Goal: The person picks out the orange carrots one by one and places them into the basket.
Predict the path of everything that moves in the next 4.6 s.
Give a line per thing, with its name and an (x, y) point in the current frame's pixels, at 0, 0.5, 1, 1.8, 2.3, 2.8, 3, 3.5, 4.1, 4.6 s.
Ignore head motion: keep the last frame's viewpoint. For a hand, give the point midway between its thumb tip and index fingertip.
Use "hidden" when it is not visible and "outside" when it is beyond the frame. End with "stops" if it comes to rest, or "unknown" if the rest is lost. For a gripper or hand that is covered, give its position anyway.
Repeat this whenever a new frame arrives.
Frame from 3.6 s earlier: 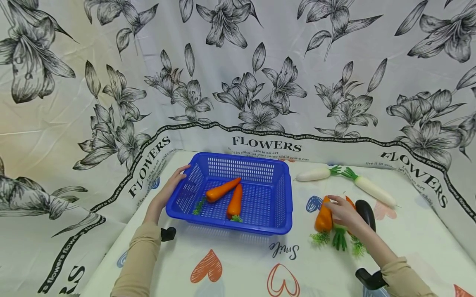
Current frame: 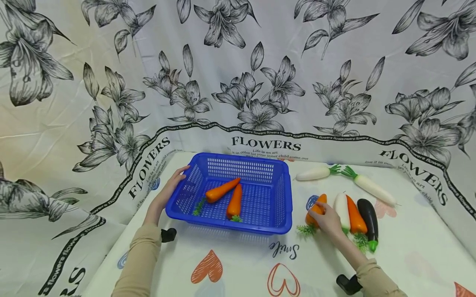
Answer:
light orange carrot: (316, 211) (316, 212) (318, 209) (323, 196) (318, 195) (310, 192) (307, 190) (301, 187) (290, 183) (281, 184)
right hand: (310, 209) (310, 209) (313, 205) (319, 191) (314, 190) (307, 188) (305, 186) (297, 183) (287, 179) (277, 180)

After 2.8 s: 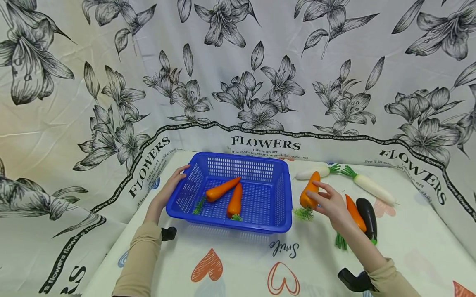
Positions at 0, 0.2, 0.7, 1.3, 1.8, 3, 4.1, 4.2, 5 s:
light orange carrot: (310, 191) (307, 190) (301, 187) (290, 182) (281, 183) (257, 188) (246, 200) stops
right hand: (307, 187) (304, 185) (297, 183) (287, 179) (277, 179) (251, 186) (240, 198) (241, 199) (242, 207)

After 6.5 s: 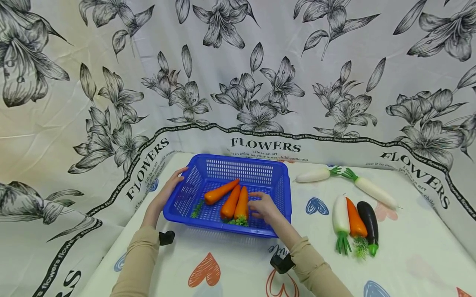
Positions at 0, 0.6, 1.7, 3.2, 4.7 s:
right hand: (243, 202) (248, 195) (263, 194) (333, 206) (351, 218)

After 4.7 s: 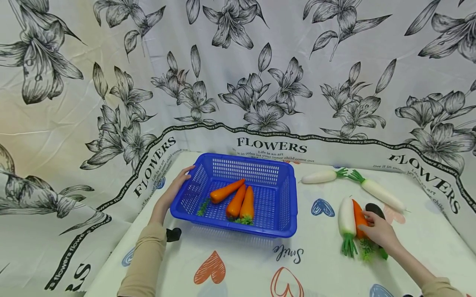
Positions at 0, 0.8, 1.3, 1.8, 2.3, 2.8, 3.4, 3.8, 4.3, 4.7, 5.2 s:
deep orange carrot: (361, 220) (358, 220) (359, 219) (360, 220) (363, 219) (366, 218) (367, 213) (361, 209) (354, 206) (341, 204) (325, 198)
right hand: (358, 220) (351, 221) (352, 220) (353, 219) (357, 219) (362, 216) (362, 213) (356, 208) (350, 204) (338, 201) (322, 194)

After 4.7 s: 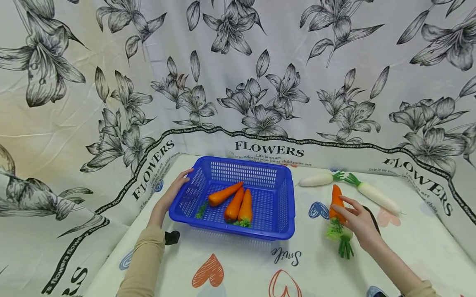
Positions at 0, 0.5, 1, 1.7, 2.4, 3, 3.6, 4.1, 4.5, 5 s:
deep orange carrot: (338, 205) (322, 200) (307, 196) (286, 193) (276, 188) (267, 189) (263, 192) (261, 198) (260, 202) (261, 204)
right hand: (334, 203) (319, 196) (304, 192) (283, 189) (273, 185) (263, 185) (259, 187) (257, 193) (255, 198) (255, 202)

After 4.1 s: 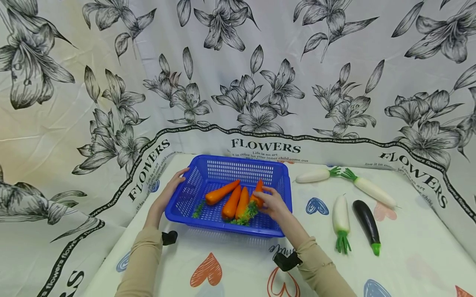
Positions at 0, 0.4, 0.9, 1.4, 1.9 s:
right hand: (253, 191) (252, 196) (252, 200) (252, 206) (255, 204)

